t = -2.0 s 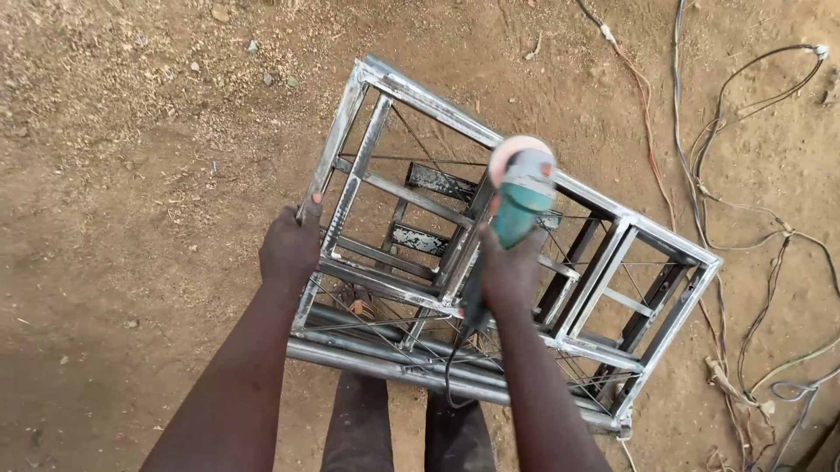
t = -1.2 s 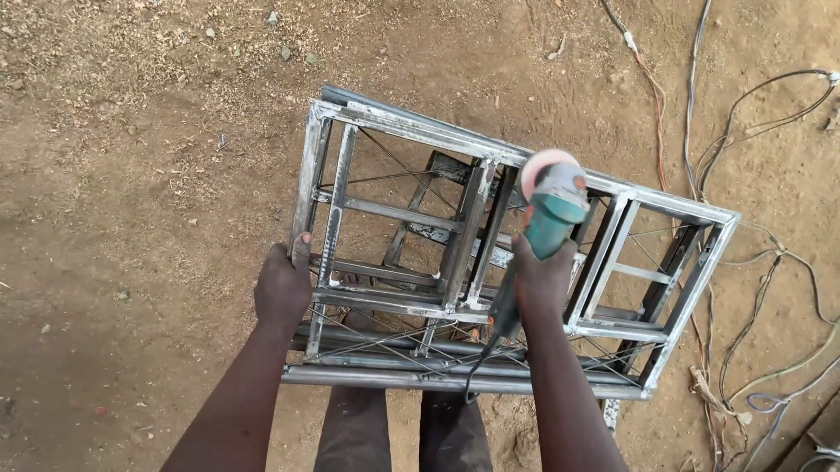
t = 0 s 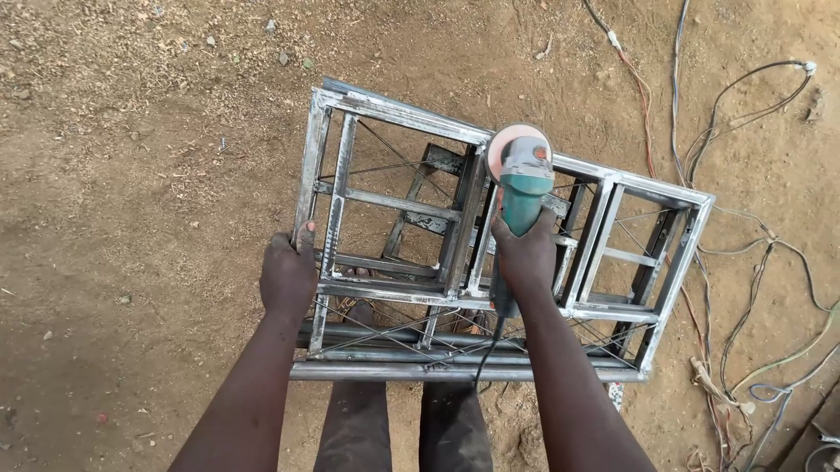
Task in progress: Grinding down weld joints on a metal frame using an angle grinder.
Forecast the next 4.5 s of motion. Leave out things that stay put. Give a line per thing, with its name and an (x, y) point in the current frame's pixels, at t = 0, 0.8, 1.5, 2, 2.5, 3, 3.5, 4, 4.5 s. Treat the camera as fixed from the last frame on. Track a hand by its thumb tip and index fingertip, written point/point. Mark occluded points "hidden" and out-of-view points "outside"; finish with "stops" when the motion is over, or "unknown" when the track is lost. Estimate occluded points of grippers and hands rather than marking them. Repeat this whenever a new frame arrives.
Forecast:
green angle grinder: (521, 207) (534, 243) (559, 252) (526, 237) (447, 205) (449, 200) (451, 207) (436, 222) (428, 229)
welded metal frame: (492, 249) (469, 244) (467, 251) (440, 256) (440, 261) stops
left hand: (309, 229)/(295, 242) (296, 263)/(287, 239) (274, 255)/(262, 243) (248, 240)/(207, 228) (232, 233)/(225, 243) (237, 241)/(223, 244) (307, 250)/(267, 229) (431, 254)/(437, 257) (420, 280)/(432, 283)
right hand: (493, 219)/(532, 210) (501, 258)/(531, 252) (530, 264)/(546, 261) (497, 253)/(525, 251) (423, 235)/(467, 209) (423, 226)/(469, 199) (425, 232)/(473, 206) (409, 248)/(452, 228) (407, 254)/(444, 233)

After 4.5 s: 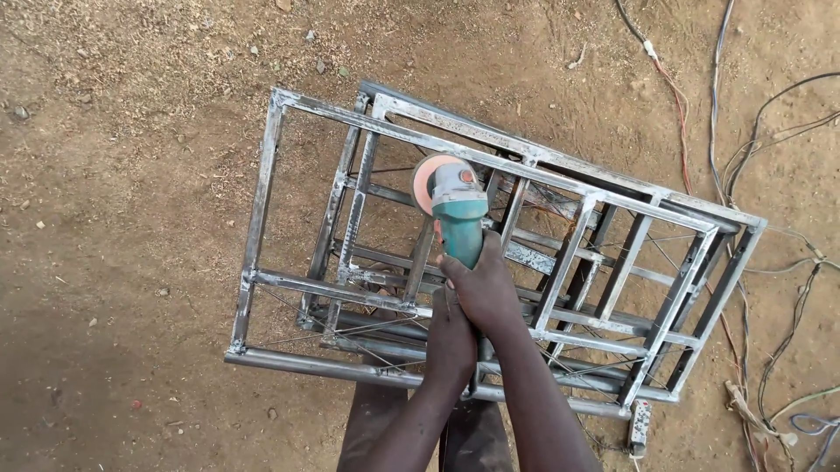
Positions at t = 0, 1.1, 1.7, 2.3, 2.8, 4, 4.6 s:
green angle grinder: (461, 233) (549, 244) (381, 176) (310, 166) (316, 253) (259, 351) (267, 361)
welded metal frame: (466, 269) (466, 269) (444, 271) (436, 269) (458, 262) (442, 279) (445, 278)
left hand: (450, 284)/(461, 287) (399, 262)/(380, 247) (259, 277)/(246, 256) (253, 287)/(250, 280) (253, 350)/(277, 350) (223, 397)/(276, 356) (224, 398)/(278, 352)
right hand: (440, 256)/(476, 237) (509, 253)/(544, 257) (354, 199)/(405, 170) (292, 205)/(335, 158) (326, 296)/(332, 240) (282, 381)/(272, 327) (290, 393)/(281, 338)

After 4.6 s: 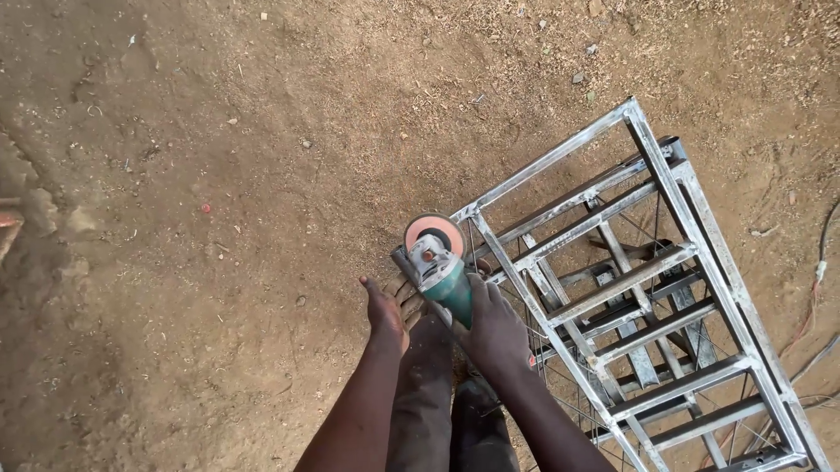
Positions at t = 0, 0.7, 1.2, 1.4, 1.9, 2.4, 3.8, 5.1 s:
green angle grinder: (448, 285) (491, 344) (524, 387) (547, 424) outside outside outside outside
welded metal frame: (621, 330) (609, 326) (610, 332) (612, 325) (626, 361) (651, 378) stops
left hand: (357, 277)/(404, 271) (366, 268)/(388, 273) (428, 300)/(419, 307) (485, 358)/(468, 372) outside/(555, 469) outside outside outside/(575, 471)
right hand: (452, 324)/(470, 276) (471, 371)/(503, 357) (502, 405)/(530, 396) (527, 436)/(553, 435) outside outside outside outside

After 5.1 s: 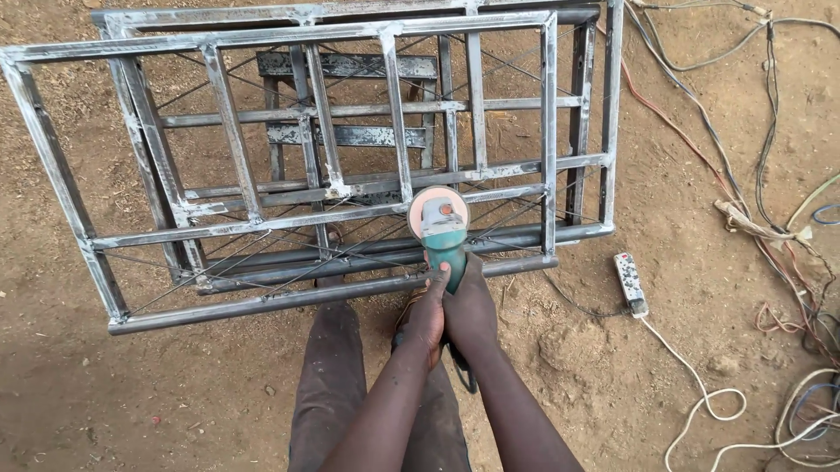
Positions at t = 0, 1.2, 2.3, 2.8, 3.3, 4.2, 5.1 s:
green angle grinder: (445, 252) (553, 247) (554, 276) (552, 275) (534, 258) (425, 244) (397, 78)
welded metal frame: (322, 170) (324, 179) (324, 180) (326, 181) (326, 180) (314, 179) (301, 160)
left hand: (454, 260)/(438, 277) (407, 283)/(395, 262) (392, 280)/(390, 261) (390, 276)/(391, 263) (389, 278)/(388, 266) (292, 268)/(268, 250) (238, 251)/(232, 244)
right hand: (437, 273)/(463, 254) (530, 254)/(568, 253) (531, 276)/(560, 282) (526, 282)/(555, 286) (515, 270)/(544, 264) (408, 273)/(439, 243) (372, 104)/(412, 93)

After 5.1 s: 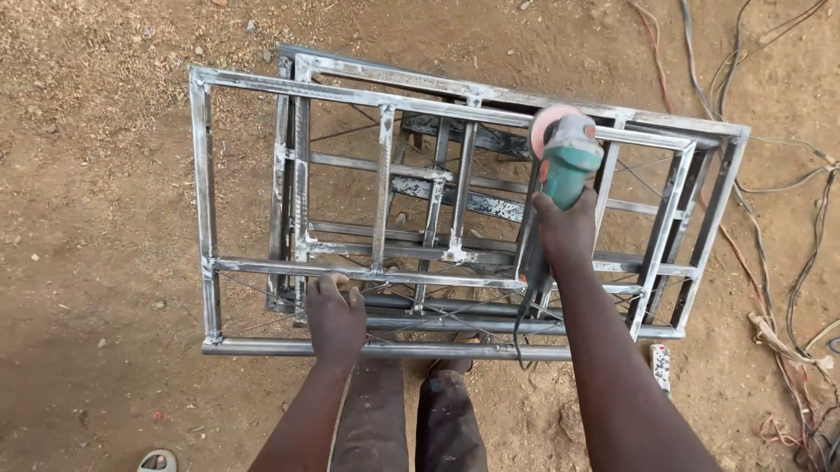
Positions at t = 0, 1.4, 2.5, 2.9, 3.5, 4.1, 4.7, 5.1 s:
green angle grinder: (564, 177) (433, 223) (439, 293) (435, 264) (434, 167) (340, 134) (663, 201) (599, 249)
welded metal frame: (440, 223) (424, 227) (423, 228) (422, 226) (424, 228) (411, 223) (440, 226) (427, 240)
left hand: (349, 292)/(344, 283) (305, 311)/(303, 303) (295, 307)/(301, 304) (293, 307)/(301, 304) (292, 308)/(299, 304) (293, 306)/(300, 303) (291, 306)/(298, 303) (342, 310)/(303, 293)
right hand: (535, 195)/(569, 191) (446, 262)/(449, 207) (457, 329)/(449, 276) (444, 308)/(450, 259) (409, 205)/(445, 177) (327, 173)/(367, 138) (636, 205)/(648, 208) (582, 265)/(583, 254)

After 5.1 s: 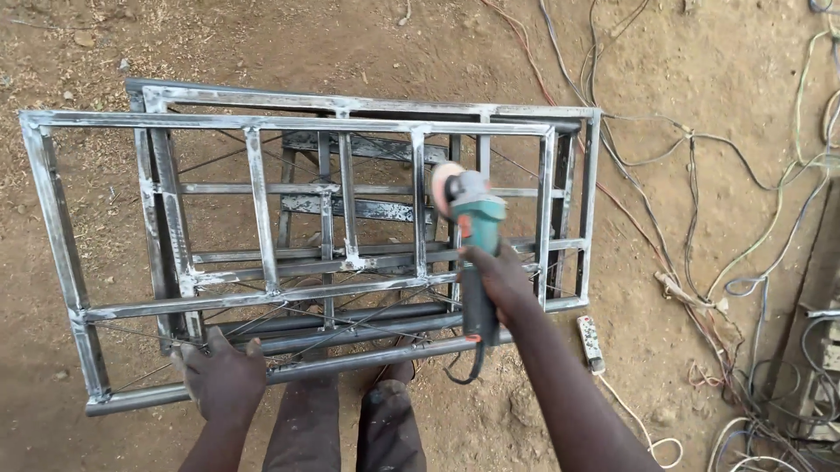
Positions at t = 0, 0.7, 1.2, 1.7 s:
green angle grinder: (476, 236) (460, 199) (447, 245) (471, 183)
right hand: (460, 253)/(468, 243) (452, 201)/(445, 216) (436, 273)/(458, 248) (452, 204)/(479, 190)

